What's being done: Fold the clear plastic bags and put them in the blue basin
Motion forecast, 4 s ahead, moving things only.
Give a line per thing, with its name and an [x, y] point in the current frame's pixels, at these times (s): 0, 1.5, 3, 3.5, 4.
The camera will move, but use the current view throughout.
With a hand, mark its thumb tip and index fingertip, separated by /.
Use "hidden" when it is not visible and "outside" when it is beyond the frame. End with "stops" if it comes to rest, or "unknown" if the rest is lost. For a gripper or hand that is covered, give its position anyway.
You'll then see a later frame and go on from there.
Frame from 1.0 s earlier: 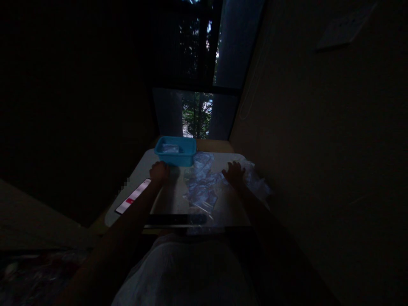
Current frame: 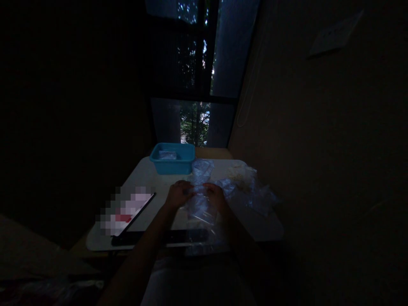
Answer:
clear plastic bag: [199, 196] [194, 191] [197, 188] [196, 185] [191, 178]
left hand: [194, 192]/[193, 187] [186, 179]/[184, 177] [188, 190]/[193, 180] [186, 182]/[189, 181] [179, 177]/[180, 177]
right hand: [208, 191]/[201, 185] [201, 185]/[200, 187] [206, 186]/[204, 180] [207, 187]/[206, 179] [205, 184]/[204, 179]

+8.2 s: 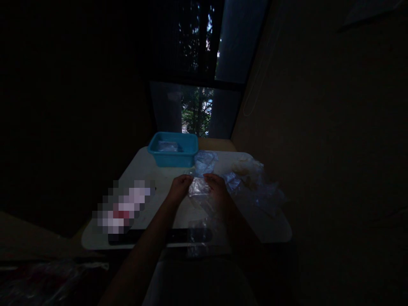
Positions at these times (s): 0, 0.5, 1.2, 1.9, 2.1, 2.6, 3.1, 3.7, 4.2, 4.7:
right hand: [205, 179]/[203, 176] [205, 179]/[204, 181] [202, 180]/[202, 181] [199, 183]/[199, 184] [200, 183]/[199, 185] [202, 182]/[201, 183] [205, 179]/[204, 183] [202, 179]/[201, 178] [205, 178]/[205, 181] [205, 177]/[209, 184]

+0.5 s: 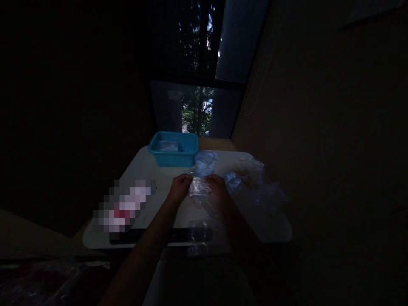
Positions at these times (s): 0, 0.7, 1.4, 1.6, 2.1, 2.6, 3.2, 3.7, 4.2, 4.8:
clear plastic bag: [200, 186] [198, 189] [198, 191] [198, 191] [198, 189] [198, 186] [198, 187] [200, 186] [200, 180] [200, 175]

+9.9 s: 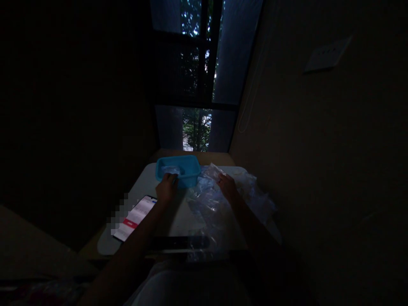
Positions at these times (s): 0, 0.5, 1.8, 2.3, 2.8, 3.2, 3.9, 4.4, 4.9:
blue plastic basin: [178, 171] [183, 180] [187, 179] [187, 179] [187, 180] [187, 178] [172, 173] stops
clear plastic bag: [204, 177] [191, 172] [174, 176] [173, 175] [173, 176] [172, 170] stops
clear plastic bag: hidden hidden hidden hidden hidden hidden [209, 205] [206, 197] [208, 193]
left hand: [178, 179]/[177, 175] [164, 181]/[163, 174] [167, 175]/[168, 167] [167, 175]/[170, 168] [167, 175]/[170, 168] [169, 174]/[168, 167] [152, 165]/[152, 162] [189, 189]/[196, 186] [197, 183]/[201, 186]

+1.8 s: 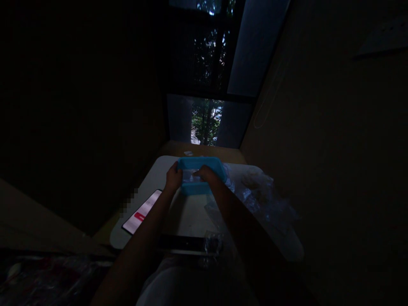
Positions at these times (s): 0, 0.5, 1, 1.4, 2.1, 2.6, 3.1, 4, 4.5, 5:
blue plastic basin: [200, 176] [200, 176] [200, 176] [199, 175] [184, 168] stops
clear plastic bag: hidden hidden hidden hidden [221, 205] [218, 196] [221, 192] [214, 198] [214, 198] [216, 188]
left hand: [180, 170]/[180, 162] [180, 170]/[183, 163] [180, 170]/[182, 163] [181, 170]/[180, 161] [165, 158]/[164, 155] [203, 188]/[210, 185] [210, 181]/[214, 184] [216, 188]/[215, 187] [214, 188]/[213, 189] [213, 187]/[212, 189]
right hand: [192, 177]/[196, 176] [193, 174]/[195, 176] [193, 169]/[196, 173] [204, 162]/[203, 165] unknown

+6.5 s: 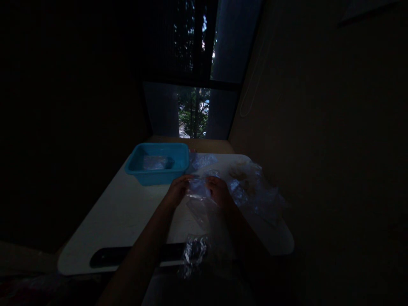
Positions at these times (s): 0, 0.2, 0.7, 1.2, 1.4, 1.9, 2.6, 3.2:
left hand: [190, 184]/[193, 178] [193, 180]/[195, 177] [195, 184]/[193, 186] [194, 183]/[189, 185] [194, 183]/[189, 185] [192, 182]/[189, 183] [193, 181]/[192, 184] [194, 181]/[193, 183]
right hand: [206, 184]/[204, 180] [205, 185]/[205, 177] [205, 183]/[204, 186] [207, 181]/[207, 187] stops

